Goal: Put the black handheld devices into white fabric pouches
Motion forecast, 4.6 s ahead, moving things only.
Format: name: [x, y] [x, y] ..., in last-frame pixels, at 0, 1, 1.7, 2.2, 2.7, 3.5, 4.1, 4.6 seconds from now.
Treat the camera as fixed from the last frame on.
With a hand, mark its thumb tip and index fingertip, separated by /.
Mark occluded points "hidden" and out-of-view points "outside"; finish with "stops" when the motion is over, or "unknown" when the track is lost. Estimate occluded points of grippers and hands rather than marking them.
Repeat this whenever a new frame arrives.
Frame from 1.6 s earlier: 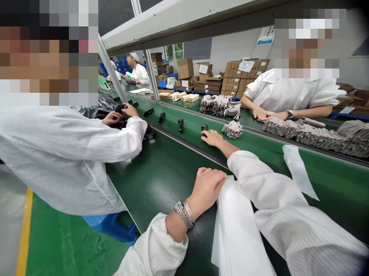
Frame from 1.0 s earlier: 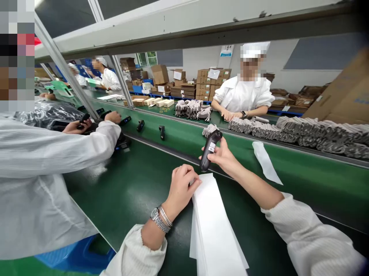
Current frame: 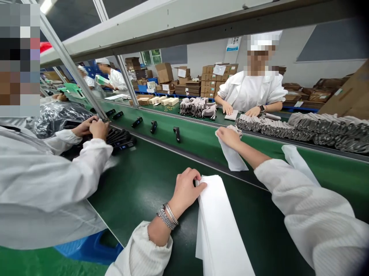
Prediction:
black handheld device: [177, 135] [219, 150] hidden hidden hidden hidden hidden hidden
black handheld device: [153, 126] [153, 126] [153, 126] [153, 126] [181, 134] [231, 161] hidden hidden
black handheld device: hidden [162, 132] [162, 132] [162, 132] [162, 132] [162, 132] [162, 132] [184, 140]
white fabric pouch: [232, 153] [266, 161] stops
white fabric pouch: hidden [226, 229] [220, 216] [281, 175] [301, 162] stops
white fabric pouch: hidden hidden hidden hidden [222, 228] [224, 230] [232, 175] [268, 156]
left hand: [203, 184]/[200, 183] [203, 177]/[206, 180] [195, 169]/[195, 173] [202, 182]/[200, 183] [206, 182]/[201, 184] [210, 183]/[207, 184] [199, 173]/[196, 177] [203, 180]/[201, 188]
right hand: [217, 133]/[216, 135] [218, 151]/[226, 131] [204, 167]/[201, 171] [201, 137]/[197, 132] [186, 139]/[184, 137] [209, 168]/[215, 140] [216, 147]/[217, 156] [186, 144]/[185, 136]

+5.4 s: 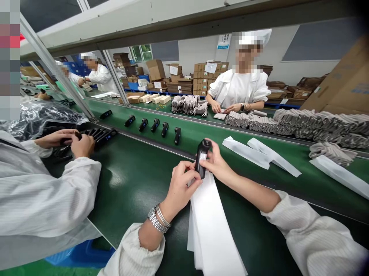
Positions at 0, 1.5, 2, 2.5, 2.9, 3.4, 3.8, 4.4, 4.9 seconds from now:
black handheld device: [165, 130] [165, 130] [165, 130] [165, 130] [165, 130] [208, 138] [201, 155] hidden hidden
black handheld device: [155, 125] [155, 125] [155, 125] [155, 125] [155, 125] [155, 125] [155, 125] [155, 125] [208, 139]
white fabric pouch: [214, 222] [280, 149] stops
white fabric pouch: hidden hidden hidden [222, 209] [248, 150] stops
white fabric pouch: hidden hidden hidden hidden [214, 224] [214, 225] [220, 226] [265, 209] [332, 184]

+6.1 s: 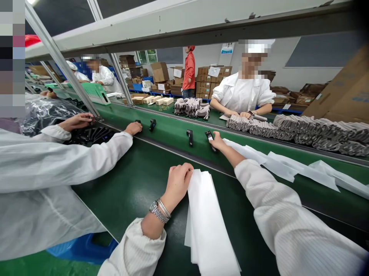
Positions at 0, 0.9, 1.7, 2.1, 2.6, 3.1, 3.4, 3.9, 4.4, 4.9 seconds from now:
black handheld device: [190, 138] [190, 138] [204, 153] hidden hidden hidden hidden hidden hidden hidden
black handheld device: [152, 125] [152, 125] [152, 125] [152, 125] [152, 125] [152, 125] [152, 125] [194, 135] [209, 161] [206, 163]
white fabric pouch: [209, 221] [226, 167] [269, 165] stops
white fabric pouch: hidden [211, 224] [209, 226] [207, 231] [234, 233] [221, 196] [235, 163] [297, 168] stops
left hand: [190, 171]/[193, 176] [192, 172]/[189, 173] [197, 173]/[196, 176] [195, 171]/[196, 175] [192, 170]/[193, 176] [191, 168]/[191, 174] [192, 177]/[188, 178] [191, 172]/[194, 176] [200, 175]/[200, 176] [198, 173]/[199, 175]
right hand: [209, 142]/[212, 133] [207, 146]/[208, 152] [203, 153]/[212, 134] [198, 171]/[189, 170] [194, 176]/[191, 174] [201, 162]/[204, 171] [214, 140]/[215, 140] [197, 139]/[195, 136] [201, 165]/[203, 145] [205, 156]/[196, 153]

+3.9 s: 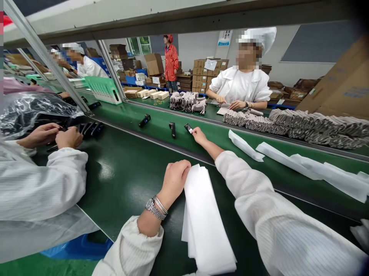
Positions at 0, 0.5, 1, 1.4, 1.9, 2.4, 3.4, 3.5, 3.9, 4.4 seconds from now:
black handheld device: [190, 130] [208, 159] [204, 160] hidden hidden hidden hidden hidden hidden hidden
black handheld device: [172, 130] [172, 130] [172, 130] [172, 130] [194, 134] [204, 150] hidden hidden hidden hidden
black handheld device: [145, 120] [145, 120] [145, 120] [145, 120] [145, 120] [145, 120] [180, 133] [181, 132] [189, 134] [187, 134]
white fabric pouch: [208, 219] [209, 222] [211, 222] [209, 208] [316, 172] stops
white fabric pouch: hidden hidden hidden hidden [208, 219] [211, 224] [215, 142] stops
left hand: [187, 168]/[190, 172] [196, 171]/[196, 172] [194, 169]/[195, 171] [185, 163]/[186, 167] [188, 168]/[188, 174] [197, 173]/[196, 174] [190, 169]/[188, 176] [190, 169]/[189, 176] [191, 170]/[192, 175] [193, 172]/[191, 176]
right hand: [193, 134]/[191, 131] [197, 161]/[199, 140] [201, 152]/[192, 149] [198, 153]/[195, 160] [195, 138]/[197, 131] [201, 155]/[210, 132] [181, 138]/[182, 130] [178, 136]/[180, 132] [190, 133]/[195, 133] [195, 138]/[190, 131]

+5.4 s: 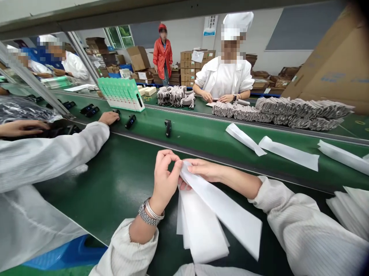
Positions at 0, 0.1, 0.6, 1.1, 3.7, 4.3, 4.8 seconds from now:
black handheld device: [168, 128] [168, 128] [168, 128] [177, 128] hidden hidden hidden
white fabric pouch: [224, 207] [206, 188] [325, 164] stops
white fabric pouch: [203, 228] [203, 228] [203, 228] [198, 210] [278, 164] stops
left hand: [179, 161]/[180, 164] [178, 160]/[178, 164] [179, 166]/[178, 171] [180, 164]/[181, 167] outside/[209, 269] [175, 177]/[176, 180] [178, 164]/[177, 170]
right hand: [187, 170]/[181, 173] [188, 166]/[183, 172] [187, 132]/[187, 126] [182, 132]/[185, 121] [210, 154]/[206, 154] stops

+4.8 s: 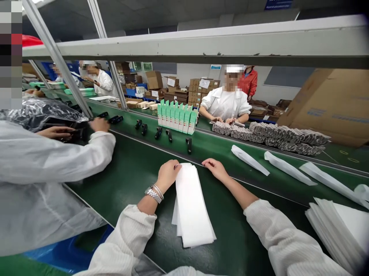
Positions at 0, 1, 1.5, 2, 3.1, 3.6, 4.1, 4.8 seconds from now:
black handheld device: [189, 145] [194, 138] hidden hidden hidden hidden hidden hidden
black handheld device: [169, 136] [169, 136] [169, 136] [169, 136] [193, 150] hidden hidden hidden
white fabric pouch: [193, 204] [196, 205] [193, 198] [217, 154] [227, 157] stops
white fabric pouch: hidden hidden hidden [194, 202] [199, 207] [201, 196] [204, 186] [237, 157]
left hand: [179, 166]/[178, 171] [182, 166]/[183, 169] [183, 157]/[183, 160] [177, 169]/[176, 171] [195, 172]/[192, 171] unknown
right hand: [206, 163]/[203, 164] [194, 143]/[203, 130] [184, 156]/[178, 158] [202, 142]/[204, 145] [194, 155]/[202, 135] unknown

